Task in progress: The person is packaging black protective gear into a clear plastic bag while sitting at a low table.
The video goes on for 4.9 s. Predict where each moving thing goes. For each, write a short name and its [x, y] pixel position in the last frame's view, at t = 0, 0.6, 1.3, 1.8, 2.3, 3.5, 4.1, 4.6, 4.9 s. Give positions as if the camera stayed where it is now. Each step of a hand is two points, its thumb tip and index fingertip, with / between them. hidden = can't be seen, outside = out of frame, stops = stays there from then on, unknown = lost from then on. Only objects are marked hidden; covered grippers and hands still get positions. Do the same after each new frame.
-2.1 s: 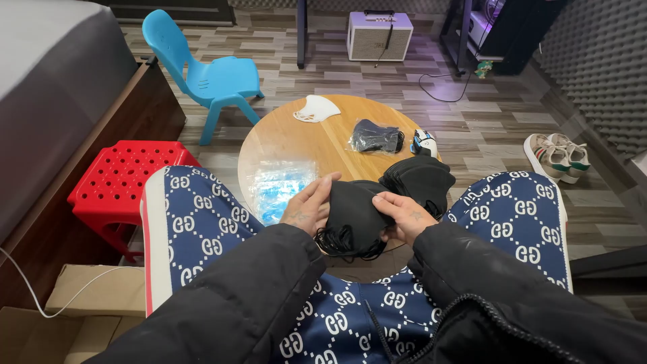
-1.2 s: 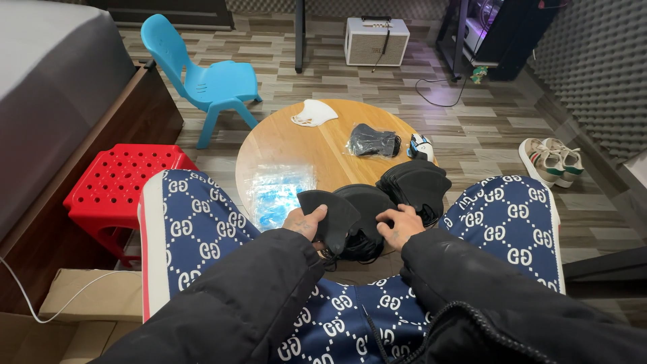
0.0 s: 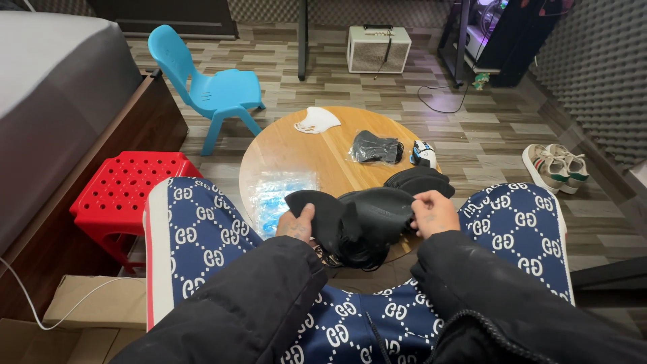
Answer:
bunch of black face masks: [318, 217] [338, 233] [352, 232] [356, 223] [324, 222] [330, 227] [330, 226] [338, 233] [341, 234]
black face mask: [379, 213] [349, 225] hidden hidden hidden hidden hidden hidden hidden
black face mask: hidden hidden hidden hidden [368, 215] [374, 215] [383, 206] [348, 225] [351, 225]
left hand: [312, 203]/[302, 213] [337, 214]/[325, 215] [357, 195]/[339, 209] [329, 183]/[340, 184] [314, 204]/[306, 216] [326, 208]/[312, 215] [325, 206]/[309, 215] [342, 210]/[327, 213] [351, 211]/[340, 211]
right hand: [417, 205]/[414, 203] [376, 217]/[377, 213] [373, 211]/[369, 219] [377, 207]/[372, 214] [385, 224]/[380, 223] [397, 219]/[405, 208] [412, 201]/[415, 199] [372, 217]/[372, 215] [374, 216]/[375, 208]

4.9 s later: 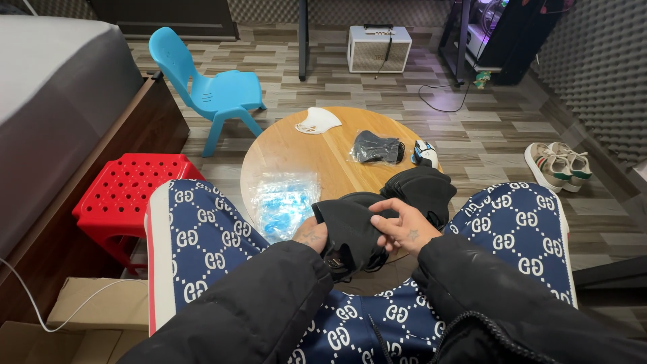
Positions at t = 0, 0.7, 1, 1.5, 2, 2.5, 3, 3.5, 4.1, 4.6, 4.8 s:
bunch of black face masks: [342, 239] [355, 235] [361, 228] [356, 237] [334, 230] [335, 230] [329, 228] [339, 236] [347, 235] [352, 237] [356, 232]
black face mask: hidden hidden hidden hidden [372, 215] [372, 215] [375, 216] [348, 227] [354, 227] hidden hidden
left hand: [352, 216]/[341, 216] [350, 203]/[336, 215] [331, 190]/[336, 186] [374, 203]/[359, 207] [330, 208]/[317, 216] [333, 208]/[317, 216] [320, 204]/[305, 214] [335, 211]/[323, 215] [340, 180]/[335, 203] [354, 206]/[339, 212] [337, 190]/[341, 191]
right hand: [375, 221]/[376, 212] [372, 211]/[368, 218] [380, 208]/[374, 214] [373, 211]/[368, 218] [383, 230]/[383, 226] [385, 233]/[389, 226] [406, 211]/[405, 206] [373, 219]/[372, 216] [374, 222]/[373, 218] [368, 215]/[366, 226] [372, 211]/[369, 219]

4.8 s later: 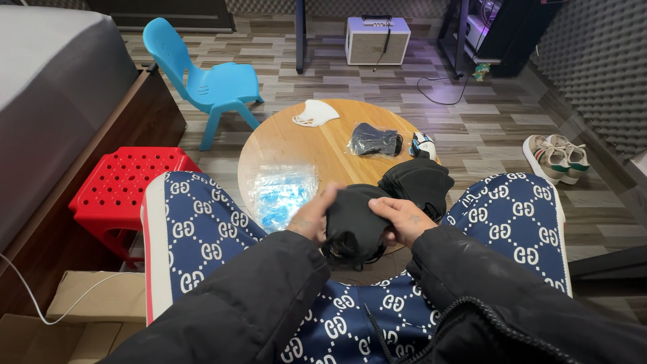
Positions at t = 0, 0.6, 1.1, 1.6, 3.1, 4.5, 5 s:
bunch of black face masks: [355, 223] [355, 221] [338, 223] [337, 224] [339, 226] [357, 221] [353, 229]
black face mask: hidden hidden [369, 204] [369, 204] [347, 217] hidden hidden
left hand: [337, 181]/[340, 182] [328, 178]/[341, 183] [335, 207]/[323, 213] [341, 208]/[324, 212] [339, 199]/[331, 203] [326, 185]/[337, 185] [361, 206]/[346, 209]
right hand: [372, 203]/[368, 211] [370, 202]/[367, 211] [378, 215]/[379, 218] [381, 229]/[383, 221] [371, 210]/[374, 204] [372, 200]/[365, 206] [370, 200]/[365, 209]

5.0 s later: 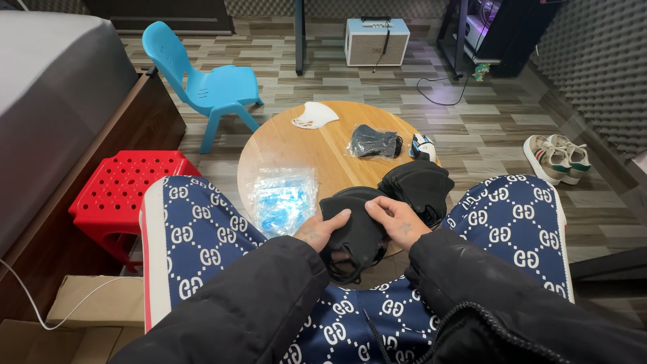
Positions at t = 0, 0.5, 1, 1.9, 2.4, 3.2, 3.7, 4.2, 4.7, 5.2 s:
bunch of black face masks: [353, 232] [329, 221] [331, 223] [330, 223] [331, 224] [323, 217] [342, 232] [351, 230] [356, 225] [354, 226]
black face mask: hidden [370, 209] [370, 209] [368, 215] [366, 221] [361, 215] [351, 222] hidden hidden hidden
left hand: [360, 209]/[346, 212] [324, 202]/[310, 210] [324, 205]/[312, 211] [327, 204]/[313, 211] [324, 206]/[312, 213] [322, 200]/[305, 210] [342, 204]/[333, 212] [354, 202]/[340, 213] [326, 190]/[333, 189] [334, 176]/[338, 196]
right hand: [370, 203]/[365, 212] [381, 228]/[381, 222] [384, 221]/[390, 215] [388, 221]/[396, 212] [380, 233]/[392, 226] [379, 205]/[379, 198] [371, 212]/[376, 213] [372, 205]/[370, 208] [372, 202]/[365, 210] [368, 200]/[362, 210]

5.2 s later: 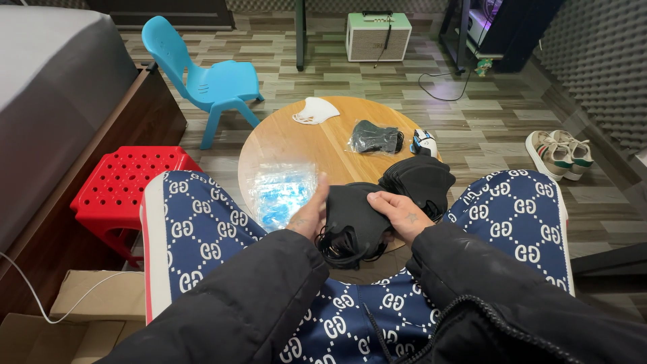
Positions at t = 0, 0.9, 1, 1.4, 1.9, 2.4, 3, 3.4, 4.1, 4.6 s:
bunch of black face masks: [355, 220] [334, 218] [334, 218] [335, 221] [335, 221] [320, 211] [339, 223] [342, 225] [353, 219] [354, 220]
black face mask: hidden [369, 202] [369, 202] [369, 202] [375, 206] [383, 203] [348, 213] [350, 214] hidden hidden
left hand: [335, 171]/[339, 191] [332, 206]/[315, 210] [334, 205]/[315, 210] [332, 207]/[316, 211] [332, 207]/[318, 211] [317, 199]/[303, 206] [342, 202]/[331, 203] [358, 185]/[343, 198] [322, 179]/[334, 178] [351, 185]/[347, 192]
right hand: [369, 195]/[362, 205] [374, 225]/[376, 217] [374, 226]/[376, 217] [384, 221]/[387, 216] [399, 207]/[404, 204] [416, 193]/[416, 191] [374, 206]/[377, 200] [374, 205]/[371, 202] [370, 196]/[365, 204] [370, 197]/[364, 205]

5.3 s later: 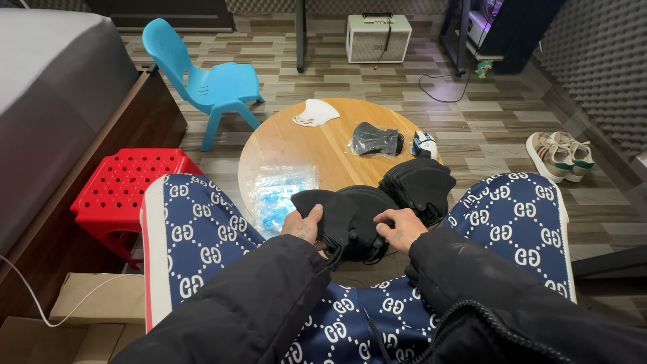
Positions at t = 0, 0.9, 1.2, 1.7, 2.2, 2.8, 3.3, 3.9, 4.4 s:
bunch of black face masks: [326, 217] [326, 215] [326, 215] [319, 210] [340, 226] [349, 223] [359, 221] [356, 228] [331, 217]
black face mask: [368, 209] [368, 209] [370, 211] [378, 202] [349, 216] hidden hidden hidden hidden
left hand: [320, 202]/[303, 211] [319, 202]/[302, 210] [321, 201]/[302, 209] [320, 195]/[304, 204] [345, 199]/[334, 207] [352, 201]/[338, 212] [324, 185]/[335, 185] [372, 193]/[351, 202] [322, 200]/[308, 207]
right hand: [380, 225]/[377, 220] [385, 216]/[394, 215] [399, 214]/[405, 206] [397, 190]/[397, 186] [373, 210]/[377, 202] [376, 198]/[374, 209] [377, 201]/[374, 215] [372, 198]/[368, 214] [378, 224]/[378, 222]

